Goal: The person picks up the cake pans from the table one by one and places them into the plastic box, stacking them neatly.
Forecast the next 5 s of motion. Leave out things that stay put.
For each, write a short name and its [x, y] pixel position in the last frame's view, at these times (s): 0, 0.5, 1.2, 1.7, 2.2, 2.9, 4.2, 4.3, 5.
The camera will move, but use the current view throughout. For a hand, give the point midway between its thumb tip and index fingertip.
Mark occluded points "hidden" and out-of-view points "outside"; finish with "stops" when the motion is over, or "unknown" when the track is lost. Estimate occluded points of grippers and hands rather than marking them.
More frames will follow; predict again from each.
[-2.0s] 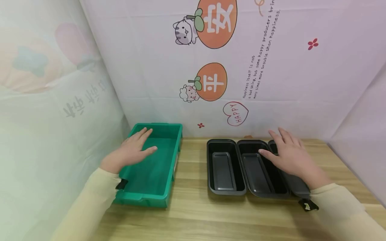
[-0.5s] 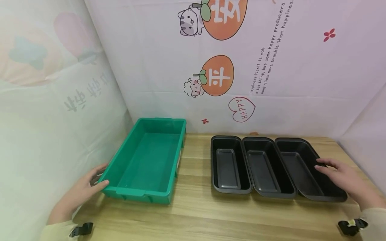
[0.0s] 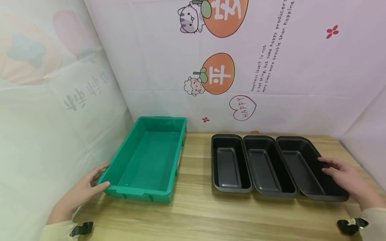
black loaf cake pan: [309, 168] [310, 168] [310, 159] [306, 156] [294, 155] [273, 154] [232, 149] [228, 148] [205, 145]
right hand: [322, 162] [325, 161] [326, 151] [323, 148] [309, 147] [290, 146] [252, 144] [248, 144] [226, 142]

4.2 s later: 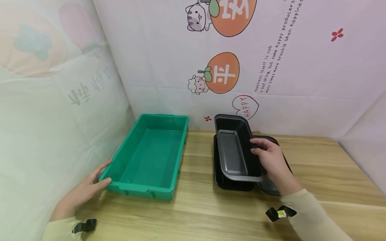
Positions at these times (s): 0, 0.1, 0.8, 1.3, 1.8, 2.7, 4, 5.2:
black loaf cake pan: [237, 147] [233, 147] [210, 143] [192, 141] [172, 140] [153, 144] [149, 152] [149, 153]
right hand: [255, 144] [251, 143] [229, 141] [210, 140] [192, 139] [169, 141] [164, 144] [161, 144]

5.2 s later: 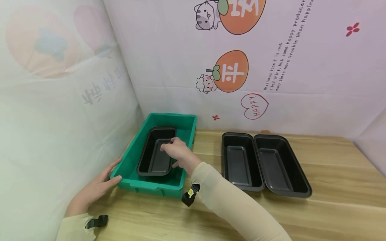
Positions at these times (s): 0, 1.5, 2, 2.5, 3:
right hand: [170, 142] [226, 128] [258, 140] [286, 151] [303, 158]

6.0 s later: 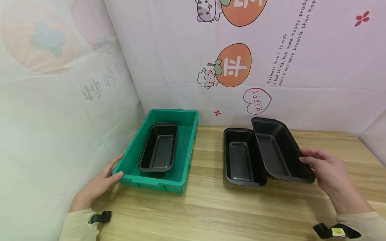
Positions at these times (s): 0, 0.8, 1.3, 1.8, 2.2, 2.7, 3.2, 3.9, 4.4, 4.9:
black loaf cake pan: [281, 150] [252, 140] [233, 136] [206, 131] [195, 128] [182, 129] [174, 133] [165, 139] [160, 141] [159, 142]
right hand: [302, 153] [273, 145] [253, 140] [227, 135] [215, 132] [203, 134] [193, 139] [182, 142] [178, 143] [176, 143]

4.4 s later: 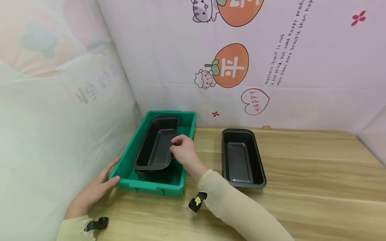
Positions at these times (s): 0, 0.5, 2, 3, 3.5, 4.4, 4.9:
black loaf cake pan: [157, 143] [156, 144] [154, 152] stops
right hand: [175, 145] [173, 146] [174, 148] [197, 143] [217, 141] [242, 148] [258, 146]

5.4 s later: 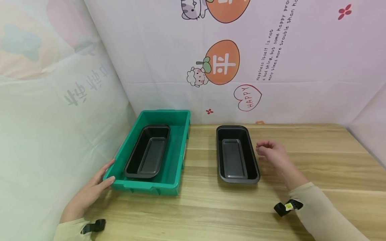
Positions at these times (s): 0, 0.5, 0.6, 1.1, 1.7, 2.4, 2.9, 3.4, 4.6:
black loaf cake pan: [237, 154] [237, 154] [237, 154] [237, 154] [234, 154] [230, 152] [225, 148] [219, 144] [187, 145]
right hand: [260, 146] [257, 151] [257, 151] [255, 153] [254, 153] [250, 151] [246, 147] [242, 144] [211, 145]

